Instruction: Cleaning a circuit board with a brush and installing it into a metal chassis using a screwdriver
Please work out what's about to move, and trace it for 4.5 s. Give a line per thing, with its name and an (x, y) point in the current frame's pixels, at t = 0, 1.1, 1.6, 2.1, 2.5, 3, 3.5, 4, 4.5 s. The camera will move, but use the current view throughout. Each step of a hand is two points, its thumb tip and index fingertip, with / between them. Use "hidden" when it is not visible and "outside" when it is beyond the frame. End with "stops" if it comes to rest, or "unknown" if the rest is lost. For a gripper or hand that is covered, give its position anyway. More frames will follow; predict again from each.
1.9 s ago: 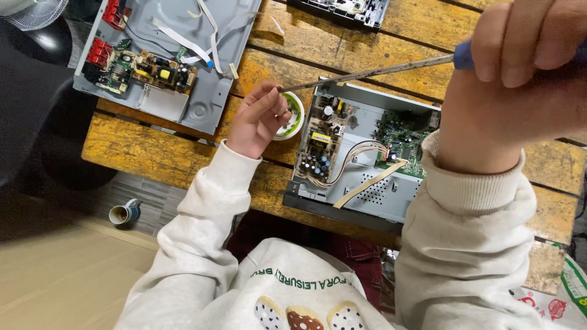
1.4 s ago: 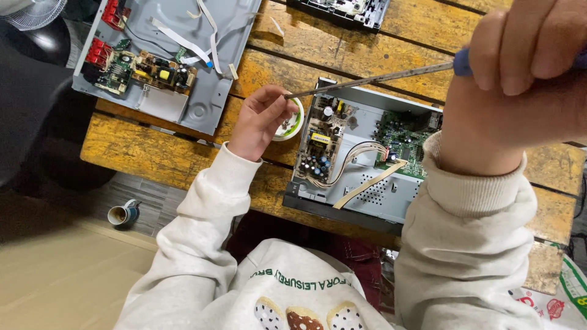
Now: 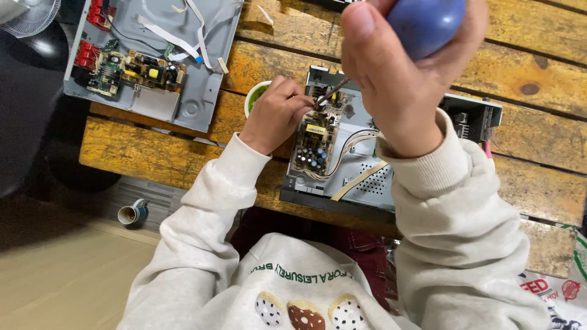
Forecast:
blue-handled screwdriver: (424, 22) hidden hidden (386, 47) (365, 61) (398, 20) (399, 22) (389, 24) (396, 5)
small metal screw: (315, 105) (303, 99) (299, 94) (304, 99) (312, 106) hidden hidden hidden hidden
left hand: (310, 104)/(310, 103) (301, 102)/(298, 98) (299, 98)/(297, 94) (303, 100)/(301, 96) (308, 107)/(308, 103) (302, 105)/(301, 102) (293, 104)/(299, 103) (292, 107)/(296, 110) (298, 100)/(299, 102)

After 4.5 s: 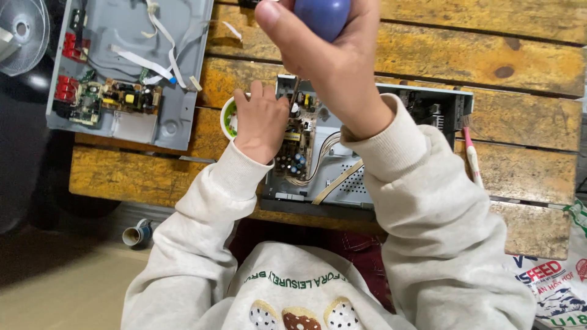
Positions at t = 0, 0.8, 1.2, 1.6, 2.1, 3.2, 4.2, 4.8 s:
left hand: (275, 108)/(278, 110) (277, 117)/(275, 116) (280, 118)/(278, 109) (280, 116)/(280, 107) (280, 120)/(278, 113) (272, 117)/(279, 118) (279, 120)/(281, 111) (283, 122)/(280, 111)
right hand: (263, 7)/(284, 30) (266, 5)/(289, 6) (258, 7)/(285, 13) (259, 9)/(278, 20) (254, 14)/(275, 27) (255, 15)/(285, 22) stops

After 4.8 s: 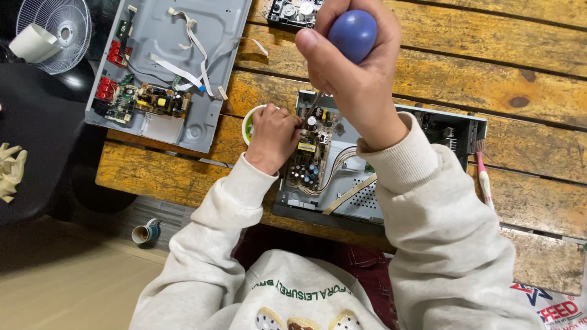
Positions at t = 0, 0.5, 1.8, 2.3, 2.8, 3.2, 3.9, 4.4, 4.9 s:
blue-handled screwdriver: (352, 35) (351, 36) (354, 33) (355, 33) (350, 37) (339, 40) (355, 32) (347, 37) (343, 44)
right hand: (299, 33)/(321, 38) (300, 34)/(321, 40) (304, 32)/(322, 39) (303, 31)/(322, 42) (299, 36)/(320, 42) (285, 39)/(310, 45) (308, 32)/(324, 36) (299, 39)/(316, 43) (294, 48)/(317, 48)

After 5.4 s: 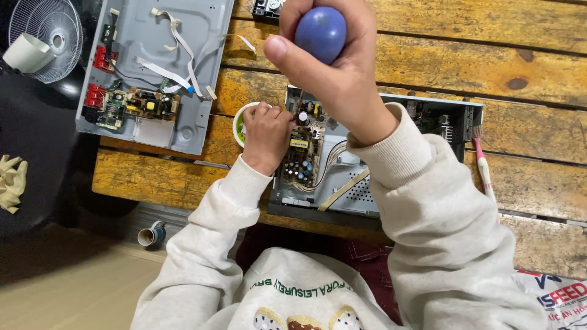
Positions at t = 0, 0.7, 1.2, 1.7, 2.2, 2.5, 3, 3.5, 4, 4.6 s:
blue-handled screwdriver: (320, 34) (323, 26) (323, 30) (323, 36) (329, 34) (339, 36) (328, 39) (320, 44) (312, 47) (311, 49)
right hand: (265, 39)/(291, 43) (268, 31)/(297, 29) (267, 36)/(295, 39) (263, 47)/(290, 51) (271, 37)/(297, 41) (276, 35)/(307, 48) (271, 43)/(297, 52) (263, 49)/(290, 57) (258, 51)/(287, 60) (257, 55)/(285, 61)

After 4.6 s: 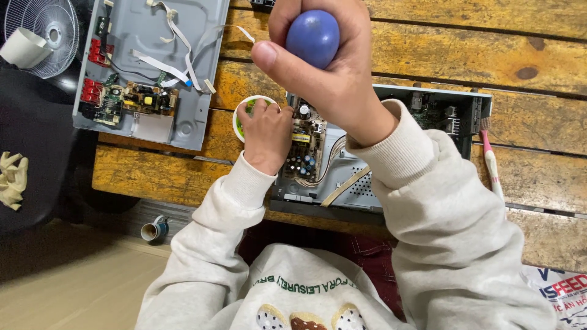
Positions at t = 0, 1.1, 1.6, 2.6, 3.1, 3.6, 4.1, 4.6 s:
blue-handled screwdriver: (312, 39) (302, 45) (290, 21) (242, 27) (236, 33) (254, 20) (337, 48) (288, 11)
right hand: (254, 45)/(284, 51) (283, 49)/(279, 68) outside/(281, 3) (248, 6)/(242, 13) (240, 17)/outside (225, 28)/(244, 8) (338, 85)/(331, 76) outside

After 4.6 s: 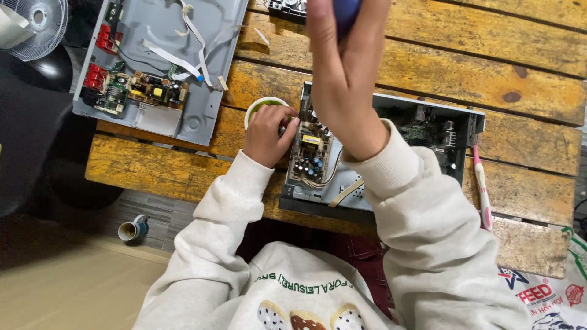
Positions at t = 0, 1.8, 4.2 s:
blue-handled screwdriver: (345, 14) (297, 11) (296, 11)
right hand: outside (291, 11)/(296, 22) (285, 3)/outside

